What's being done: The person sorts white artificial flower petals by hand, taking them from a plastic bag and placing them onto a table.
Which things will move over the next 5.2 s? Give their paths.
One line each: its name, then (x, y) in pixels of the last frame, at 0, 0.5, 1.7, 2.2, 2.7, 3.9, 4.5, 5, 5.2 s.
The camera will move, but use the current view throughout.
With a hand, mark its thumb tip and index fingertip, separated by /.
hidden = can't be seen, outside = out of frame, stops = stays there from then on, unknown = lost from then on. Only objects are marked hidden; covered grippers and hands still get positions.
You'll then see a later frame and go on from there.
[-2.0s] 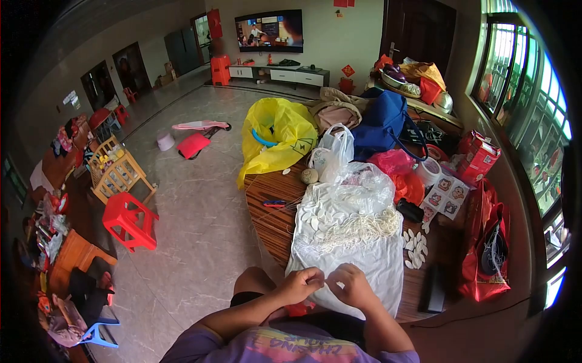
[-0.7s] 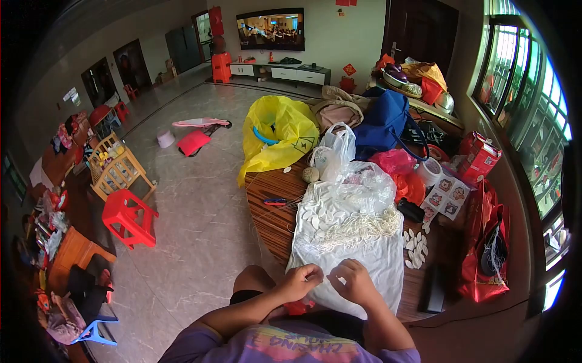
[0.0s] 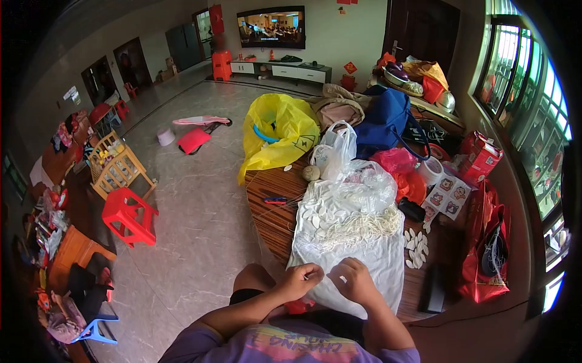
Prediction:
red and blue thread snips: (276, 201) (276, 201) (276, 201) (266, 197) (266, 191) (367, 275) (372, 271) (370, 268) (373, 265)
thin white thread: (326, 275) (325, 274) hidden hidden hidden (351, 270) (357, 272) (354, 270) (353, 265)
left hand: (322, 277)/(322, 274) (322, 279)/(321, 277) (313, 285)/(314, 285) (311, 288)/(313, 288) (312, 288)/(313, 287) (348, 265)/(349, 266) (353, 270)/(352, 269) (349, 270)/(347, 268) (347, 265)/(346, 263)
right hand: (332, 277)/(336, 275) (330, 276)/(333, 274) (304, 228)/(302, 222) (267, 203)/(277, 197) (269, 193)/(275, 186) (369, 282)/(377, 282) (359, 275)/(360, 275) (357, 270)/(356, 273) (365, 266)/(360, 268)

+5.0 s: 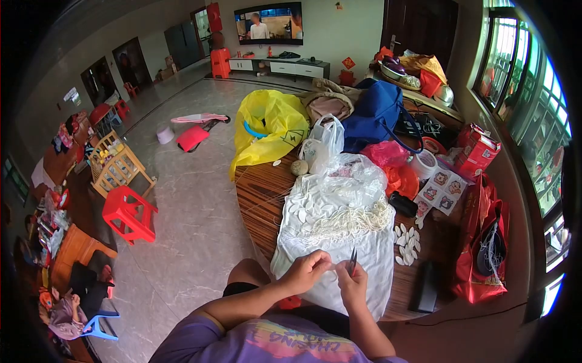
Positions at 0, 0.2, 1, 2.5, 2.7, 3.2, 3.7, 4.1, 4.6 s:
red and blue thread snips: (352, 264) (355, 260) (339, 267) (353, 257) (350, 262) (355, 265) (356, 267) (353, 270) (411, 257)
thin white thread: (335, 265) (334, 260) (333, 250) (332, 257) (334, 262) (336, 267) (338, 267) (338, 268) (339, 274)
left hand: (329, 265)/(328, 263) (327, 260)/(326, 258) (328, 249)/(327, 249) (329, 255)/(328, 256) (333, 264)/(332, 264) (333, 265)/(331, 264) (333, 266)/(332, 264) (334, 267)/(333, 265) (326, 267)/(325, 267)
right hand: (338, 266)/(337, 268) (345, 262)/(341, 264) (348, 260)/(333, 277) (344, 260)/(341, 265) (337, 263)/(339, 264) (341, 266)/(342, 270) (343, 268)/(344, 272) (341, 270)/(342, 273) (402, 257)/(403, 260)

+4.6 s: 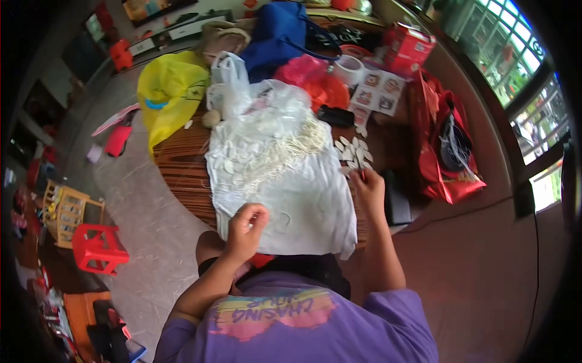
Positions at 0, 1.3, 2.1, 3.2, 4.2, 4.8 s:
red and blue thread snips: (361, 172) (331, 191) (340, 191) stops
thin white thread: (284, 218) (291, 214) (207, 211) (227, 222) (251, 264) (251, 264)
left hand: (266, 215)/(266, 215) (271, 232)/(273, 232) (108, 241)/(107, 237) (96, 290)/(95, 283) (116, 321)/(119, 318) (120, 322)/(122, 318)
right hand: (352, 174)/(355, 177) (312, 197)/(318, 182) (351, 168)/(344, 180) (424, 132)/(424, 131) (459, 121)/(456, 120) (467, 120)/(463, 115)

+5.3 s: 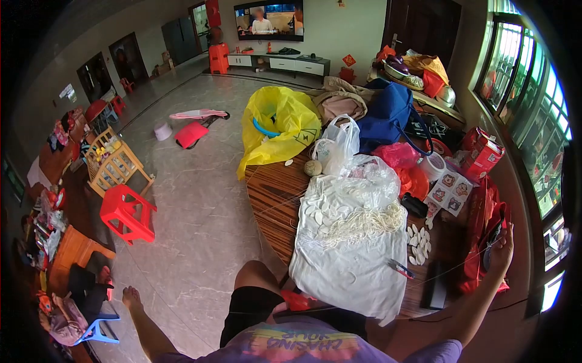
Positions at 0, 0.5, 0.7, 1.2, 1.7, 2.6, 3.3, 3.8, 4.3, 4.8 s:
right hand: (510, 230)/(508, 223) (511, 229)/(508, 228) (511, 228)/(509, 225) (502, 226)/(501, 223) (502, 228)/(501, 228) (504, 231)/(503, 227) (507, 229)/(505, 230) (507, 229)/(505, 230) (507, 231)/(506, 232) (511, 235)/(510, 235)

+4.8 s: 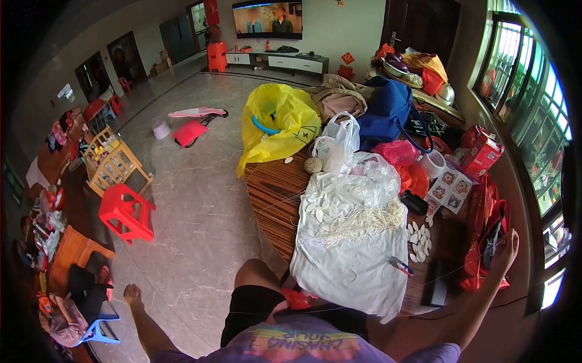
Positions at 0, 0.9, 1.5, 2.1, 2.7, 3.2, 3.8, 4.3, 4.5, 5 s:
thin white thread: (323, 303) (328, 319) (324, 272) (352, 273) (352, 272) (348, 270) (341, 263) (316, 266) (308, 266) (301, 263)
left hand: (129, 284)/(130, 282) (154, 293)/(156, 296) (221, 248)/(219, 242) (330, 270)/(332, 263) (335, 270)/(333, 269) (344, 272)/(343, 270) (313, 256)/(310, 254) (265, 258)/(262, 256) (247, 256)/(245, 254) (245, 260)/(243, 258)
right hand: (512, 232)/(510, 233) (513, 251)/(510, 248) (414, 273)/(413, 273) (380, 285)/(382, 283) (372, 283)/(374, 281) (351, 282)/(350, 280) (374, 275)/(374, 274) (368, 277)/(370, 275) (370, 279)/(370, 275) (374, 277)/(374, 274)

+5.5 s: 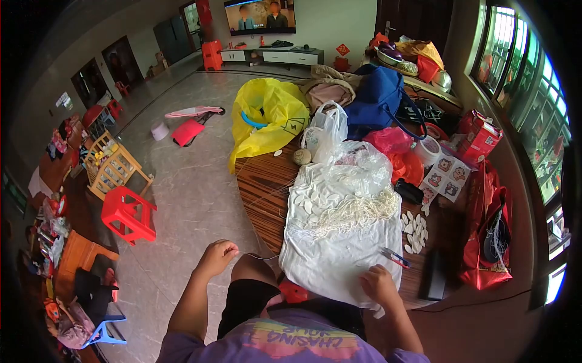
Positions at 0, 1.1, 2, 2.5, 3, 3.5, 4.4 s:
red and blue thread snips: (396, 258) (394, 253) (387, 258) (349, 264) (343, 265) (367, 246) (382, 252)
thin white thread: (286, 256) (285, 253) (298, 251) (291, 251) (273, 250) (267, 241) (290, 268)
left hand: (236, 252)/(234, 251) (236, 249)/(233, 248) (237, 237)/(234, 239) (229, 238)/(226, 239) (221, 238)/(218, 239) (210, 231)/(208, 233) (279, 261)/(275, 257)
right hand: (364, 280)/(364, 278) (391, 256)/(397, 248) (380, 259)/(384, 253) (346, 269)/(357, 265) (337, 267)/(348, 267) (360, 250)/(370, 249) (303, 281)/(299, 269)

